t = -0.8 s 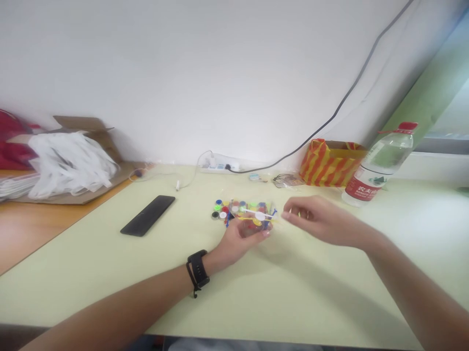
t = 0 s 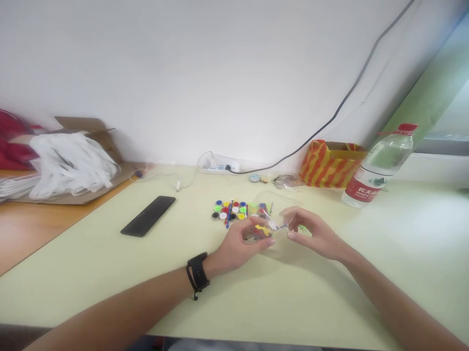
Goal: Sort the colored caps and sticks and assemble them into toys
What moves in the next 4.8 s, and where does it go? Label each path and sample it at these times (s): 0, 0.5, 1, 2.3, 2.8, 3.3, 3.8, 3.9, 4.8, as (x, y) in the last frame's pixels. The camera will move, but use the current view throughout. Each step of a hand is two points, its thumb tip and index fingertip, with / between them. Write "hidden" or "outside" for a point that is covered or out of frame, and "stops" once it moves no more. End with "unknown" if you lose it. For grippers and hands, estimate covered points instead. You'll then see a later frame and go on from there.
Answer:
clear plastic bag of toy parts: (267, 230) (264, 236) (265, 236) (265, 237) (265, 238) (262, 238) (268, 242) (268, 241) (267, 254)
green cap-and-stick spinning top: (302, 225) (302, 225) (302, 225) (276, 201) (272, 213) (267, 224) (269, 229) (269, 228) (266, 235)
left hand: (276, 244)/(273, 231) (277, 247)/(275, 236) (275, 243)/(274, 233) (275, 250)/(272, 233) (276, 251)/(273, 238) (275, 250)/(270, 246) (280, 260)/(277, 247) (280, 259)/(280, 245) (257, 229)/(253, 233)
right hand: (286, 234)/(281, 221) (288, 233)/(280, 220) (295, 192)/(295, 196) (282, 205)/(290, 215) (270, 202)/(284, 215) (275, 231)/(269, 228) (281, 211)/(272, 195) (287, 210)/(283, 187) (275, 222)/(277, 226)

